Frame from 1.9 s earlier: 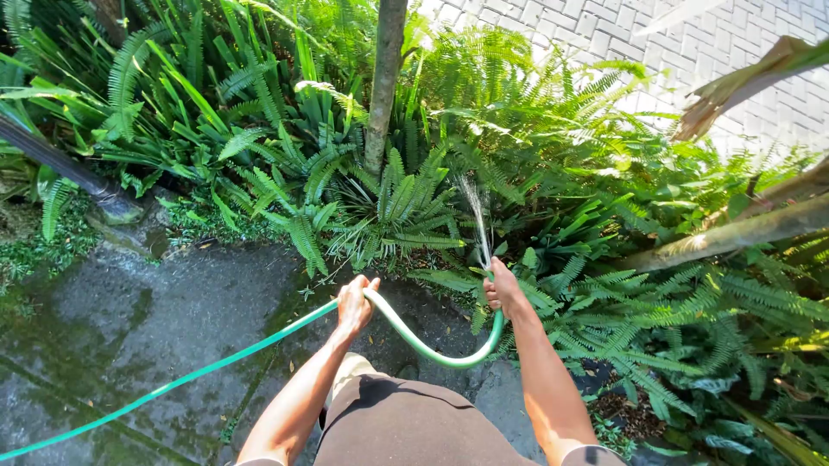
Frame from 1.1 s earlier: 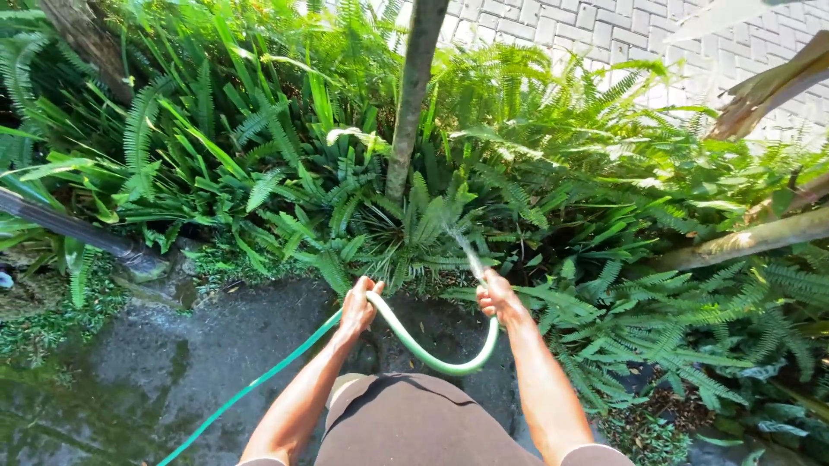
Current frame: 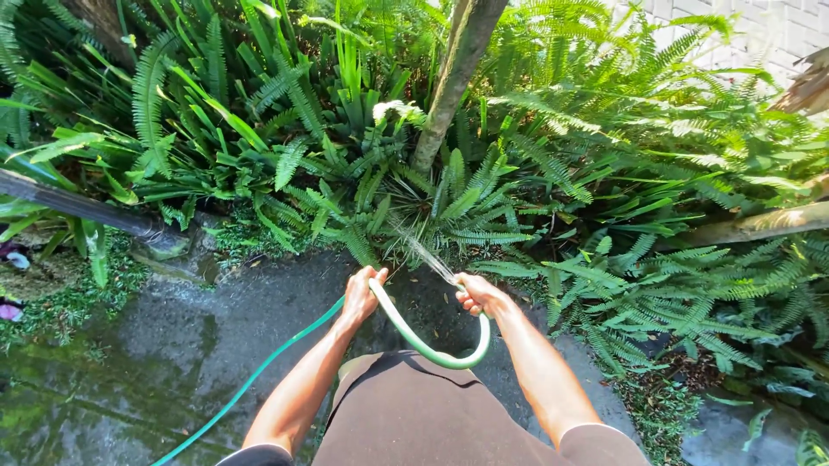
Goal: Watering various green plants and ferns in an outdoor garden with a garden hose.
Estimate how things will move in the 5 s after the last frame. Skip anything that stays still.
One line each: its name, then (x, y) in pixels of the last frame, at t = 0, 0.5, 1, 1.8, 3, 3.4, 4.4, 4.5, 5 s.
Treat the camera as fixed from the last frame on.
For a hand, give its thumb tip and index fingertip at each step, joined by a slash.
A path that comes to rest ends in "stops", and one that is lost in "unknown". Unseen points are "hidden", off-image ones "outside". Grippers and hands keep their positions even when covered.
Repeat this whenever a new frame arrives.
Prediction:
green garden hose: (430, 355) (449, 332) (516, 297) (522, 301) (471, 304) (461, 297) (468, 305) (472, 305) (497, 305)
left hand: (386, 271)/(375, 281) (415, 238)/(403, 256) (514, 185)/(498, 201) (489, 217)/(474, 228) (446, 218)/(431, 230) (442, 210)/(427, 224) (480, 218)/(463, 227) (484, 218)/(467, 227) (504, 221)/(484, 230)
right hand: (456, 277)/(463, 290) (531, 253)/(523, 250) (588, 224)/(586, 248) (597, 219)/(596, 241) (528, 221)/(532, 239) (530, 215)/(528, 232) (562, 251)/(556, 267) (574, 255)/(565, 274) (599, 252)/(588, 258)

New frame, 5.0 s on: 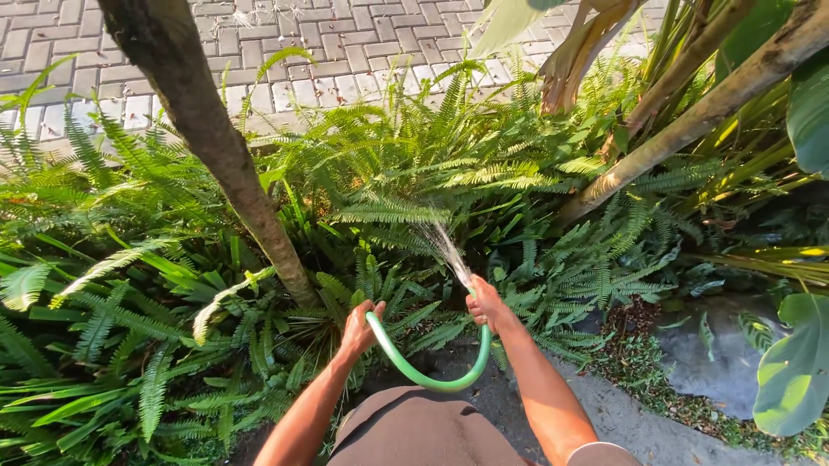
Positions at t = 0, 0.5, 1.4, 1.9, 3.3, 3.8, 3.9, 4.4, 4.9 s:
green garden hose: (424, 381) (441, 370) (428, 376) (423, 369) (432, 364) (430, 366) (429, 367) (433, 365) (439, 358)
left hand: (383, 303)/(373, 321) (395, 301)/(387, 317) (376, 309)/(369, 326) (354, 316)/(348, 334) (359, 310)/(355, 328) (362, 307)/(356, 324) (364, 305)/(357, 322) (377, 301)/(369, 317) (384, 298)/(376, 313)
right hand: (473, 277)/(468, 287) (497, 272)/(490, 278) (459, 272)/(456, 284) (408, 273)/(409, 278) (411, 266)/(416, 277) (416, 265)/(421, 277) (418, 262)/(421, 275) (444, 260)/(442, 272) (481, 256)/(476, 262)

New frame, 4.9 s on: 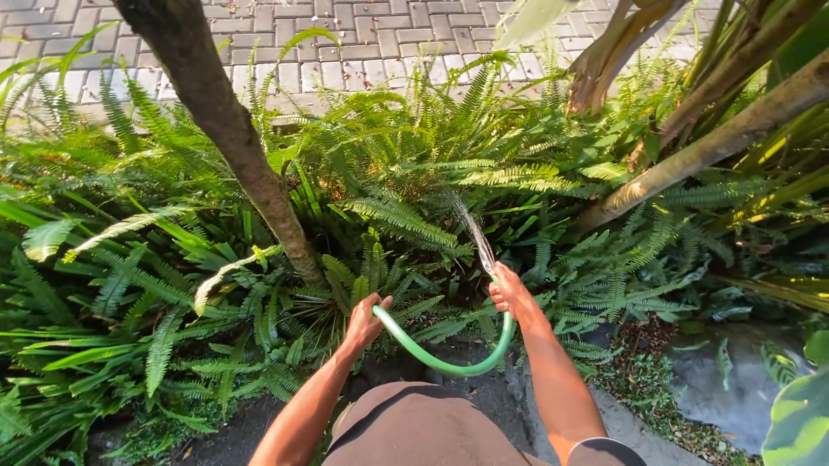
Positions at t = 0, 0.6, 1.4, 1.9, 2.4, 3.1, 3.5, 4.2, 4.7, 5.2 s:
green garden hose: (439, 365) (435, 375) (419, 389) (428, 396) (433, 399) (433, 399) (431, 398) (436, 382) (435, 361) (437, 356)
left hand: (391, 298)/(381, 312) (388, 299)/(377, 315) (371, 302)/(362, 319) (375, 309)/(366, 326) (384, 308)/(374, 323) (403, 304)/(392, 318) (403, 305)/(392, 320) (401, 304)/(391, 319) (380, 306)/(368, 318) (378, 325)/(359, 326)
right hand: (496, 266)/(490, 272) (484, 268)/(476, 264) (445, 284)/(441, 264) (437, 296)/(429, 276) (448, 303)/(441, 284) (488, 303)/(480, 308) (488, 306)/(483, 299) (485, 286)/(481, 291) (466, 261)/(469, 270) (436, 252)/(440, 259)

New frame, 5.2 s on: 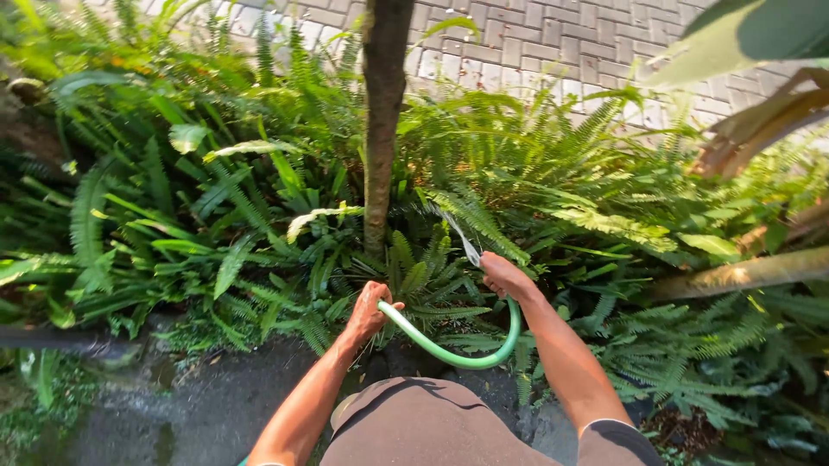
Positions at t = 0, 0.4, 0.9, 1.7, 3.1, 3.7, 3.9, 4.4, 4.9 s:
green garden hose: (448, 357) (440, 367) (424, 377) (428, 388) (439, 404) (447, 419) (449, 424) (449, 432) (442, 433)
left hand: (403, 307)/(386, 302) (377, 307)/(377, 303) (363, 304)/(362, 300) (390, 308)/(381, 312) (390, 329)/(380, 331) (390, 345)/(383, 345) (391, 349)/(384, 348) (395, 353)/(387, 353) (390, 355)/(382, 354)
right hand: (481, 259)/(483, 268) (446, 272)/(447, 277) (422, 277)/(423, 284) (451, 315)/(452, 321) (461, 327)/(466, 332) (458, 330)/(458, 337) (461, 332)/(465, 342) (464, 340)/(466, 348) (449, 342)/(451, 348)

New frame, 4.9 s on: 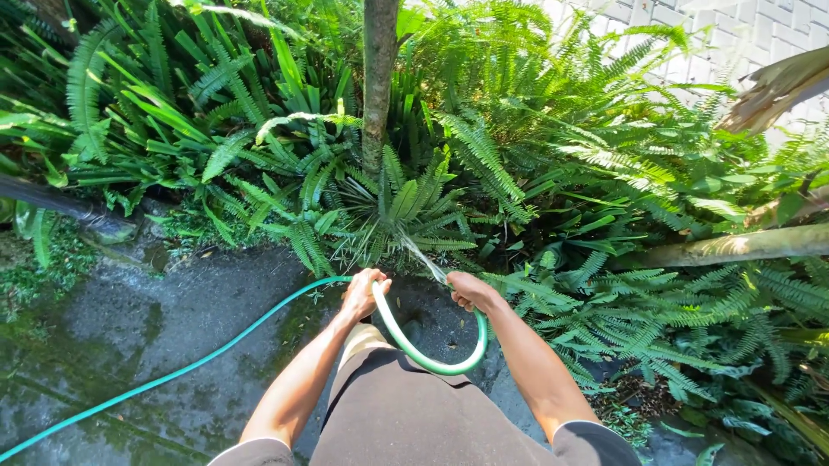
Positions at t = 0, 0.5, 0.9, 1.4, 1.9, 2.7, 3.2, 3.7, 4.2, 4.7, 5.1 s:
green garden hose: (426, 362) (409, 362) (409, 354) (422, 352) (424, 338) (411, 310) (416, 311) (406, 305) (402, 302) stops
left hand: (389, 283)/(382, 280) (371, 282)/(365, 281) (374, 270)/(367, 269) (395, 265)/(388, 264) (412, 249)/(403, 248) (440, 212)/(429, 216) (443, 217)/(433, 222) (429, 210)/(421, 215) (418, 207)/(410, 210) stops
right hand: (450, 281)/(451, 287) (414, 269)/(418, 276) (445, 262)/(443, 271) (471, 271)/(471, 283) (491, 268)/(492, 282) (507, 253)/(496, 258) (516, 262)/(508, 268) (489, 235)/(478, 241) (476, 223)/(464, 227) (475, 221)/(465, 228) (470, 224)/(463, 221)

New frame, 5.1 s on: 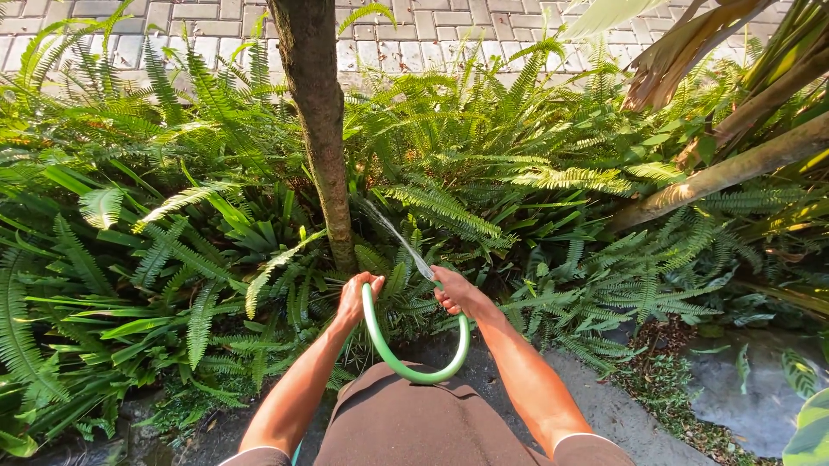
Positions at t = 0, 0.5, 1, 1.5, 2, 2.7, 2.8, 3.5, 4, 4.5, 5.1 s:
green garden hose: (411, 375) (424, 368) (429, 372) (427, 372) (435, 373) (434, 380) stops
left hand: (382, 278)/(376, 286) (396, 277)/(390, 283) (408, 279)/(401, 286) (403, 279)/(398, 290) (416, 283)/(409, 290) (423, 288)/(417, 295) (424, 288)/(416, 296) (423, 295)/(415, 305) stops
right hand: (435, 275)/(428, 275) (484, 269)/(479, 279) (481, 279)/(485, 291) (487, 278)/(483, 289) (512, 286)/(515, 307) (524, 294)/(518, 311) (529, 296)/(519, 310) (528, 301)/(521, 322) (546, 301)/(534, 311) (551, 301)/(538, 304) (529, 294)/(518, 312)

